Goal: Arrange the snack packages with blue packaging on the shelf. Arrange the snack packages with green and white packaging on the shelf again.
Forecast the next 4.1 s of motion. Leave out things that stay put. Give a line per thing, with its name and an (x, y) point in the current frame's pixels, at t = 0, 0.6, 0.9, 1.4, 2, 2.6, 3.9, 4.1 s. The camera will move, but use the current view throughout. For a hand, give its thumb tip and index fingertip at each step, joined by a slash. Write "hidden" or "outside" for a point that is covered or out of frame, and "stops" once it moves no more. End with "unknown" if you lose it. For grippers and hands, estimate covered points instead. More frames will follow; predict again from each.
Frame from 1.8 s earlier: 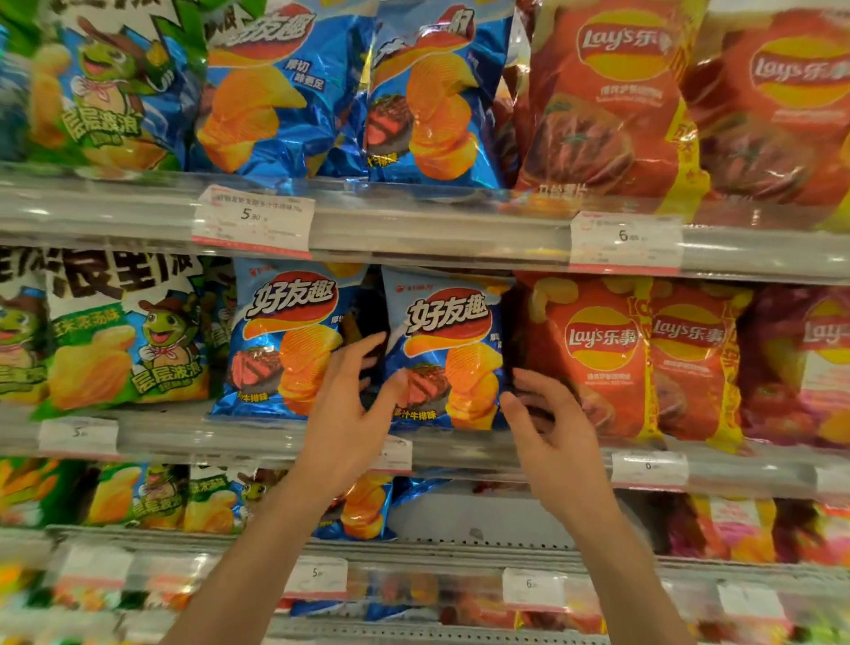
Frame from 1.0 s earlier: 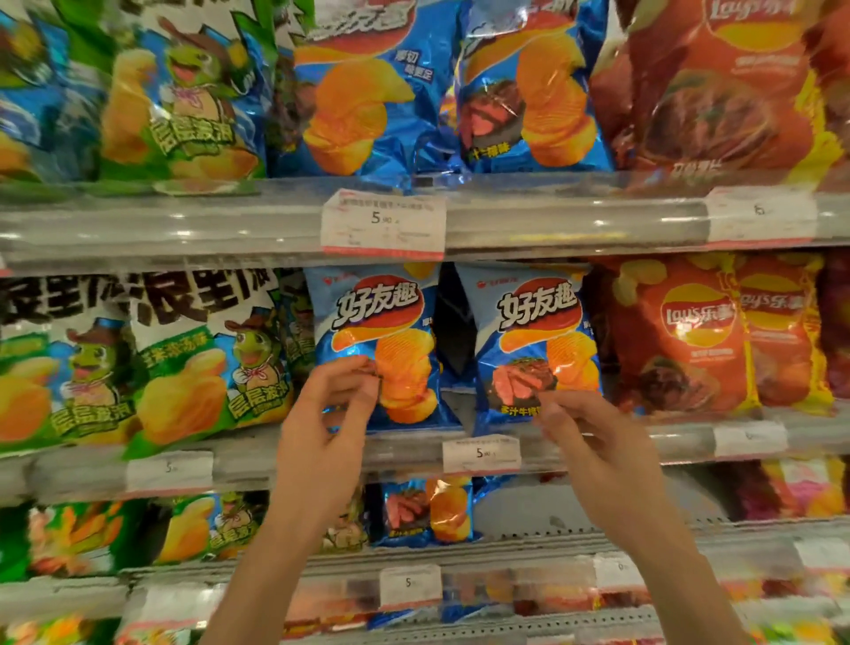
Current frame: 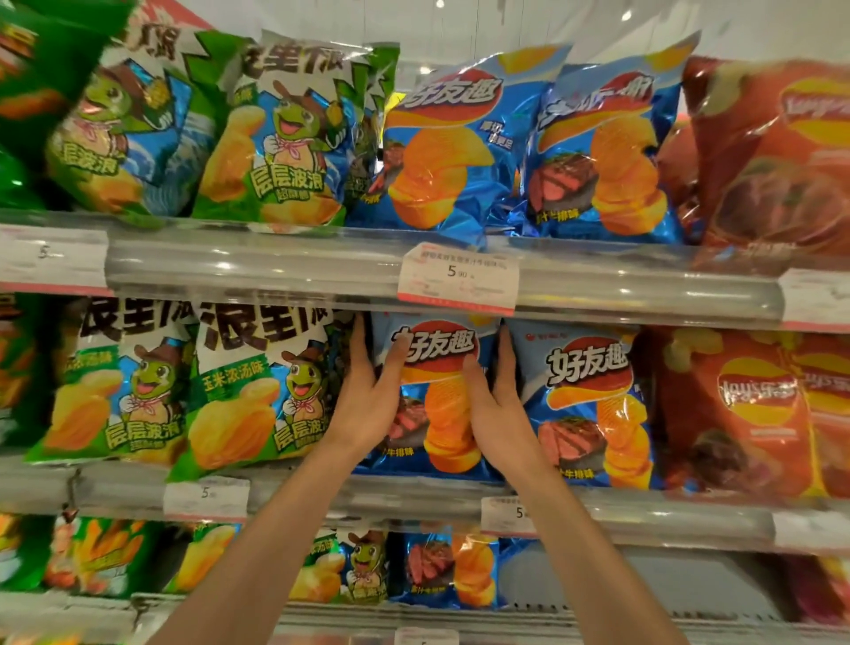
blue chip bag: (428, 392) (430, 394) (432, 393) (433, 393) (446, 393) stops
left hand: (406, 337)/(371, 308) (409, 338)/(375, 313) (411, 334)/(388, 296) (419, 365)/(403, 316) (460, 381)/(413, 318) (400, 406)/(391, 356) (231, 382)/(219, 318) (233, 377)/(229, 316)
right hand: (467, 354)/(496, 320) (454, 351)/(481, 341) (456, 345)/(506, 305) (442, 366)/(466, 331) (531, 396)/(567, 353) (500, 430)/(502, 413) (285, 385)/(303, 377) (283, 374)/(317, 358)

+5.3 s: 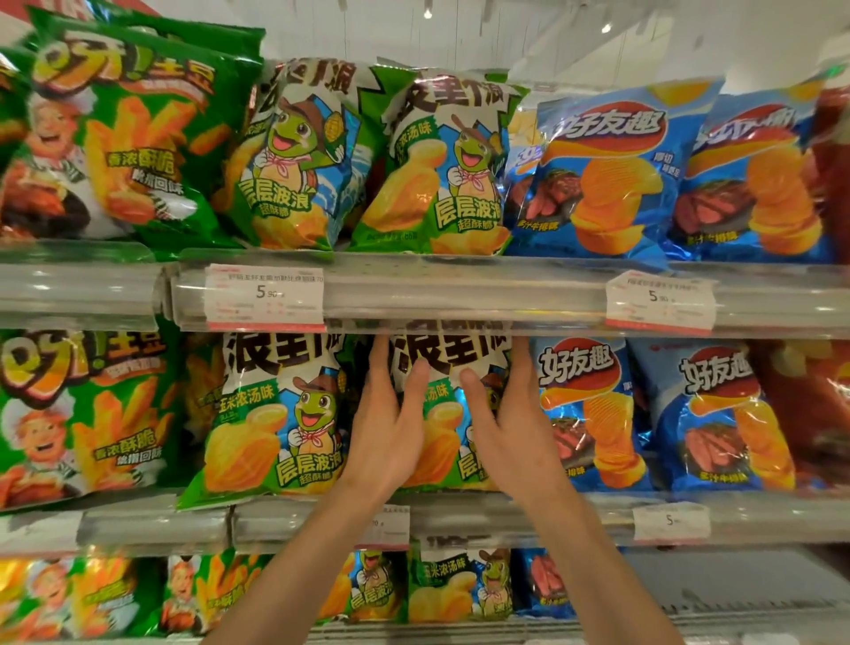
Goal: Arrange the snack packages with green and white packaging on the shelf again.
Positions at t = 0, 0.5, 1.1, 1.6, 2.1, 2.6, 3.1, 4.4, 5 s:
green and white frog snack bag: (275, 416) (275, 416) (275, 416) (275, 416) (275, 416) (303, 405) stops
left hand: (422, 359)/(385, 319) (436, 376)/(414, 330) (396, 431)/(390, 399) (297, 477)/(300, 447) (245, 404)/(229, 347) (266, 364)/(246, 319) (268, 383)/(244, 331) (331, 433)/(269, 343) (342, 428)/(273, 344)
right hand: (468, 375)/(510, 326) (464, 387)/(486, 334) (517, 458)/(512, 431) (487, 514)/(476, 494) (309, 413)/(324, 365) (314, 376)/(331, 320) (316, 396)/(339, 333) (383, 419)/(454, 361) (390, 419)/(460, 358)

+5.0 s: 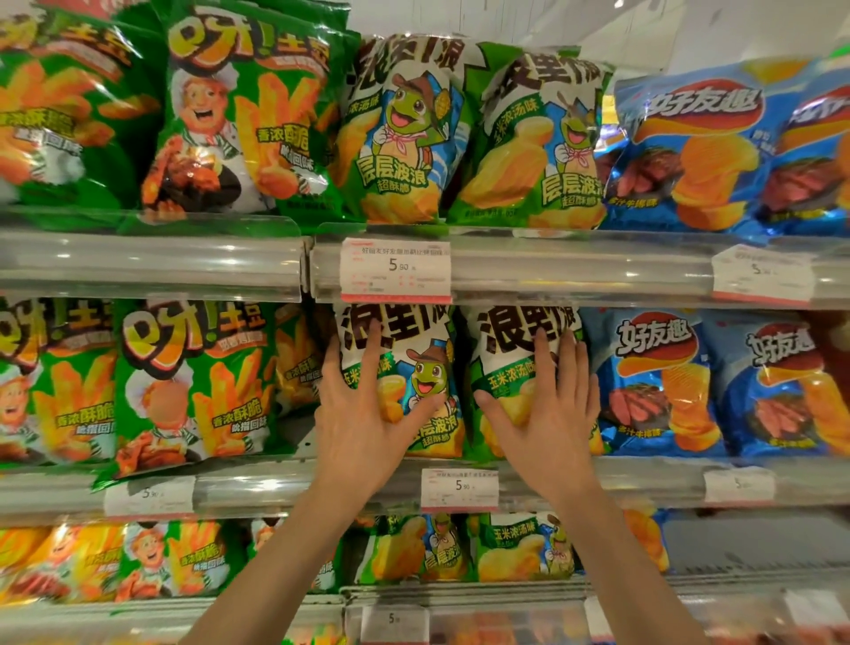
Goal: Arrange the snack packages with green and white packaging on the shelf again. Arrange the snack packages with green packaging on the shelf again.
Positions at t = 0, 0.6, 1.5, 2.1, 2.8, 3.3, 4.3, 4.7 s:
green chef potato stick bag: (193, 387) (193, 387) (193, 387) (221, 375) (233, 381) (247, 382) stops
left hand: (445, 397)/(373, 318) (325, 462)/(328, 424) (144, 433)/(124, 396) (176, 393)/(154, 338) (183, 332)/(163, 318) (205, 337)/(177, 305) (253, 383)/(171, 309) (214, 376)/(163, 301)
right hand: (482, 390)/(545, 332) (439, 491)/(435, 480) (318, 466)/(309, 452) (227, 386)/(284, 349) (209, 331)/(279, 341) (212, 339)/(316, 329) (323, 390)/(372, 334) (229, 422)/(286, 339)

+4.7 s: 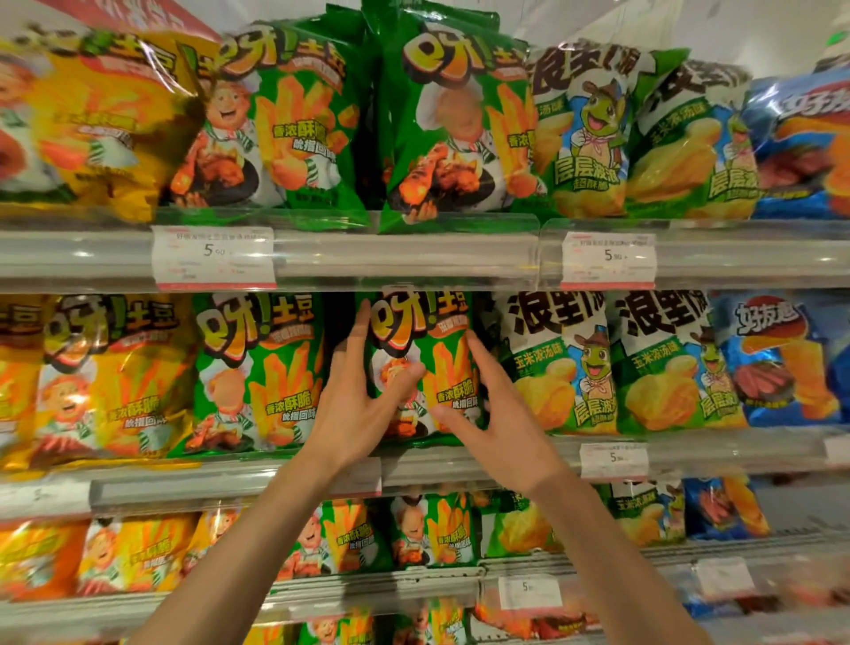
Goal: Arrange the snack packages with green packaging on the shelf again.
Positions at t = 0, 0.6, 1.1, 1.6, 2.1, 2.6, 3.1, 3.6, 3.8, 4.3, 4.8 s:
green chef potato stick bag: (256, 374) (256, 374) (256, 374) (256, 374) (256, 374) (256, 374) (265, 374) (272, 373) (277, 372) (271, 372) (264, 373)
left hand: (420, 363)/(360, 297) (421, 375)/(369, 304) (405, 330)/(381, 283) (398, 358)/(360, 303) (325, 440)/(327, 417) (201, 403)/(198, 376) (238, 348)/(214, 305) (249, 350)/(219, 323) (253, 351)/(222, 319) (236, 333)/(203, 304) (277, 386)/(229, 315)
right hand: (433, 405)/(469, 328) (431, 411)/(463, 336) (428, 348)/(457, 293) (452, 360)/(470, 321) (479, 454)/(474, 440) (310, 420)/(307, 404) (262, 348)/(294, 291) (267, 343)/(333, 316) (273, 341)/(332, 322) (263, 346)/(309, 293) (357, 378)/(398, 324)

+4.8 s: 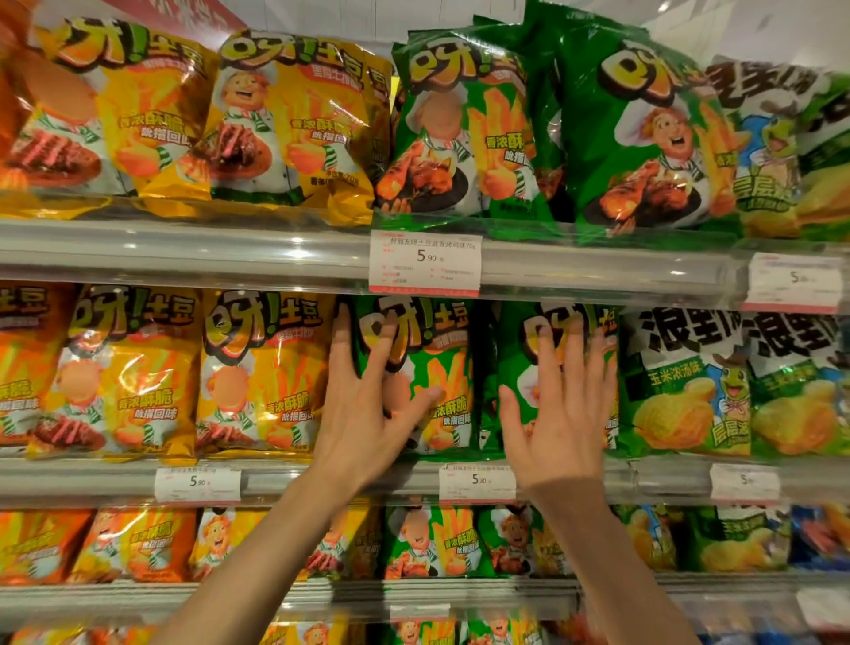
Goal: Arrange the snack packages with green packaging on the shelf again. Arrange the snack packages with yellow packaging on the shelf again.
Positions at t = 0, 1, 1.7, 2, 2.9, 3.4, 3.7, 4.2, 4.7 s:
yellow chef potato stick bag: (264, 371) (264, 371) (264, 371) (263, 373) (286, 370) (290, 373) (278, 372) stops
left hand: (439, 389)/(394, 317) (305, 439)/(308, 397) (169, 423)/(150, 370) (208, 367)/(172, 310) (244, 321)/(200, 296) (252, 322)/(227, 308) (233, 325)/(209, 295) (237, 328)/(221, 291) (241, 356)/(226, 311)
right hand: (510, 386)/(552, 334) (440, 485)/(436, 495) (347, 471)/(336, 464) (277, 390)/(311, 353) (268, 341)/(346, 331) (271, 342)/(346, 339) (277, 347)/(345, 315) (275, 350)/(305, 304) (264, 381)/(281, 325)

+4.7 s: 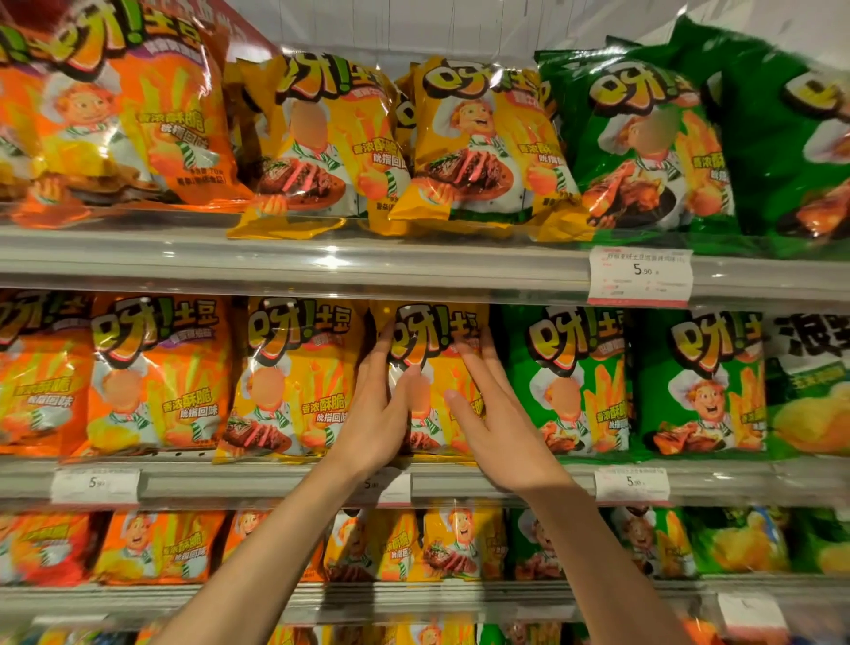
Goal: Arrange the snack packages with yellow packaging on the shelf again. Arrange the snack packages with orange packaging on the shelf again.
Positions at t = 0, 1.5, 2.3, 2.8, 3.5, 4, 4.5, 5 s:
yellow chef potato stick bag: (292, 378) (295, 376) (309, 380) (305, 380) (312, 377) (314, 379) (303, 378) (303, 378)
left hand: (415, 363)/(388, 320) (261, 359)/(247, 316) (271, 333)/(259, 296) (274, 335)/(238, 304) (271, 341)/(250, 307) (282, 352)/(260, 317) (254, 383)/(247, 337) (154, 432)/(166, 404)
right hand: (446, 387)/(453, 334) (353, 388)/(361, 349) (306, 331)/(357, 301) (312, 337)/(371, 312) (323, 348)/(380, 335) (330, 359)/(367, 325) (338, 411)/(356, 382) (332, 492)/(351, 468)

